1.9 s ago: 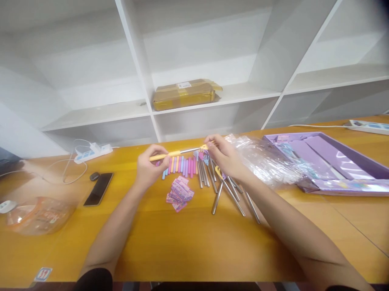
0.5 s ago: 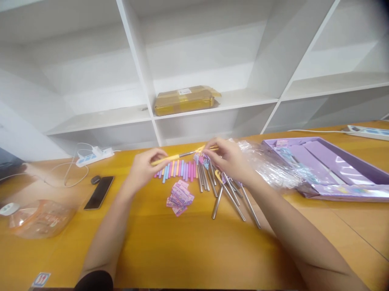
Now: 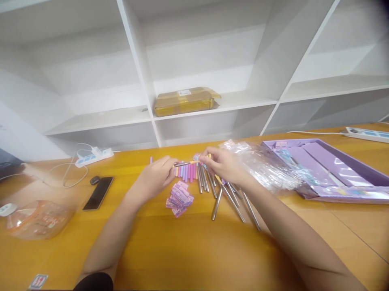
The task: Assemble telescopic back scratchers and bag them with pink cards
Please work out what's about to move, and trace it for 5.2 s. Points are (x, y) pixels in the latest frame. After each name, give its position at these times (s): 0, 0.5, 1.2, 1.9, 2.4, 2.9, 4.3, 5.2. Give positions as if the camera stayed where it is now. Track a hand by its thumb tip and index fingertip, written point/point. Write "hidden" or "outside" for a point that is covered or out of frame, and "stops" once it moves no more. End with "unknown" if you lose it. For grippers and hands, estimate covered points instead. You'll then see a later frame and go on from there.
yellow telescopic back scratcher: (181, 164) (180, 166) (176, 169) (186, 139) (188, 138) (190, 141) (183, 168) (182, 165)
left hand: (174, 168)/(178, 167) (174, 169)/(174, 172) (174, 169)/(171, 174) (116, 152)/(116, 159) (110, 146)/(110, 152) (114, 146)/(114, 154) (175, 170)/(173, 173) (168, 166)/(169, 169)
right hand: (196, 157)/(206, 164) (197, 161)/(190, 160) (193, 166)/(190, 171) (262, 125)/(254, 129) (267, 127)/(262, 125) (264, 129)/(267, 137) (193, 163)/(193, 163) (200, 163)/(197, 164)

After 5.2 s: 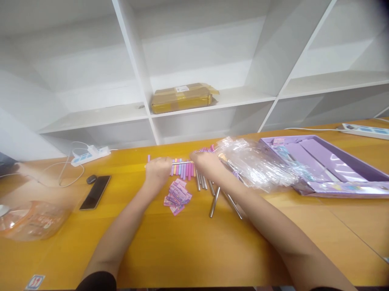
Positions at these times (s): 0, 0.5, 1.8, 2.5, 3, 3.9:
yellow telescopic back scratcher: (180, 163) (186, 142) (187, 142) (191, 148) (181, 167) (179, 167)
left hand: (165, 165)/(167, 168) (108, 150)/(107, 158) (111, 153)/(111, 157) (138, 160)/(137, 165) (167, 169)/(169, 173) (167, 168)/(169, 172)
right hand: (198, 161)/(195, 162) (263, 132)/(263, 137) (262, 133)/(264, 135) (237, 141)/(232, 142) (196, 162)/(193, 165) (194, 164)/(191, 165)

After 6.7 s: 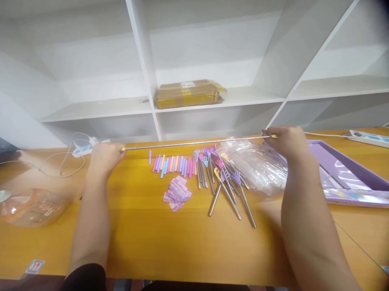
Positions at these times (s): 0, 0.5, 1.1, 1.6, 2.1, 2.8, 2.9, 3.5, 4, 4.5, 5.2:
yellow telescopic back scratcher: (196, 143) (194, 143) (195, 143) (192, 151) (182, 170) (183, 168) (185, 168) (191, 177) (193, 182) (197, 179) (195, 175)
clear plastic sleeve bag: hidden hidden hidden hidden hidden hidden hidden hidden hidden (239, 156) (247, 146)
left hand: (120, 150)/(118, 155) (116, 151)/(113, 157) (118, 151)/(115, 157) (153, 156)/(151, 163) (170, 172)/(170, 174) (172, 171)/(171, 175) (176, 172)/(173, 174) (191, 191)/(187, 197) (199, 192)/(196, 202) (204, 185)/(197, 194) (199, 178)/(200, 183)
right hand: (265, 133)/(270, 141) (261, 134)/(270, 140) (264, 133)/(277, 139) (228, 145)/(224, 145) (196, 166)/(193, 167) (194, 166)/(193, 165) (195, 164)/(194, 164) (199, 159)/(198, 162) (197, 159)/(197, 165) (223, 157)/(226, 151) (258, 145)/(256, 149)

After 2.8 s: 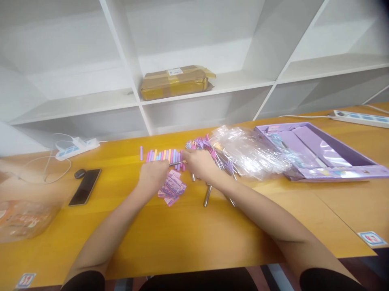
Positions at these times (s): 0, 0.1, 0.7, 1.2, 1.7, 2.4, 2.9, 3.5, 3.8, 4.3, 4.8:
yellow telescopic back scratcher: (175, 163) (177, 162) (183, 172) (185, 177) (189, 173) (187, 170) (185, 160) (176, 157) (192, 139) (182, 157) (185, 156)
clear plastic sleeve bag: hidden hidden hidden hidden (231, 145) (238, 134) (220, 115) (178, 165) (171, 160) (124, 146) (124, 146)
left hand: (164, 167)/(163, 171) (168, 167)/(166, 170) (184, 186)/(180, 193) (192, 187)/(190, 197) (196, 179)/(190, 188) (192, 172)/(193, 177) (183, 166)/(193, 168) (186, 168)/(185, 174) (186, 165)/(185, 170) (136, 137)/(135, 137) (142, 141)/(141, 141)
right hand: (186, 160)/(185, 159) (187, 157)/(187, 157) (190, 152)/(190, 156) (188, 152)/(189, 158) (215, 148)/(218, 141) (248, 133)/(247, 137) (214, 128)/(214, 135) (184, 146)/(188, 149) (188, 137)/(189, 147) (183, 160)/(188, 169) (184, 155)/(195, 166)

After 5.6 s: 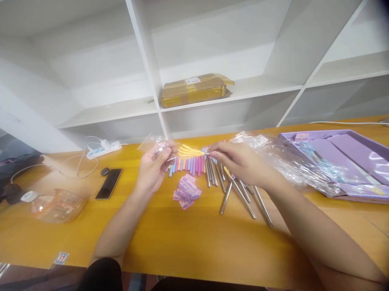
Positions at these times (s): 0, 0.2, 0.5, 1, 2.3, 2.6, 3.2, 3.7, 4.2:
yellow telescopic back scratcher: (210, 155) (209, 156) (212, 154) (212, 154) (203, 163) (185, 150) (182, 152) (177, 154) (171, 151)
clear plastic sleeve bag: (157, 147) (160, 150) (159, 151) (160, 151) (175, 157) (157, 150) (149, 155) stops
left hand: (171, 149)/(172, 146) (174, 150)/(175, 148) (179, 153)/(177, 150) (181, 154)/(178, 150) (195, 161)/(193, 159) (172, 146)/(171, 146) (179, 150)/(180, 150) (185, 152)/(192, 157) (180, 148)/(183, 152)
right hand: (211, 153)/(209, 158) (209, 155)/(208, 161) (213, 152)/(211, 157) (211, 152)/(215, 162) (199, 163)/(196, 145) (209, 151)/(217, 162) (207, 149)/(209, 159) (206, 154)/(208, 160) (208, 147)/(209, 150)

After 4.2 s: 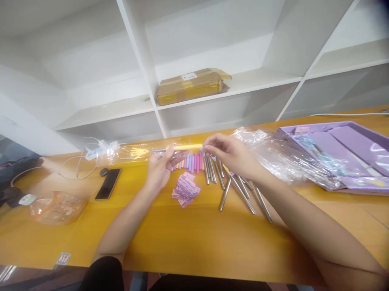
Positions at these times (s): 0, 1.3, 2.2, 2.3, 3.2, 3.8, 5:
yellow telescopic back scratcher: (167, 150) (153, 146) (173, 141) (173, 140) (173, 134) (171, 138) (175, 137)
clear plastic sleeve bag: (143, 152) (152, 145) (169, 135) (170, 133) (169, 126) (167, 131) (167, 126)
left hand: (175, 147)/(179, 151) (183, 155)/(181, 156) (185, 156)/(189, 167) (185, 157)/(188, 168) (189, 170)/(194, 160) (195, 167)/(197, 156) (196, 168)/(198, 160)
right hand: (204, 145)/(205, 148) (193, 171)/(192, 172) (189, 173)/(191, 170) (188, 174)/(192, 170) (188, 170)/(195, 154) (186, 167)/(204, 174) (194, 161)/(198, 173)

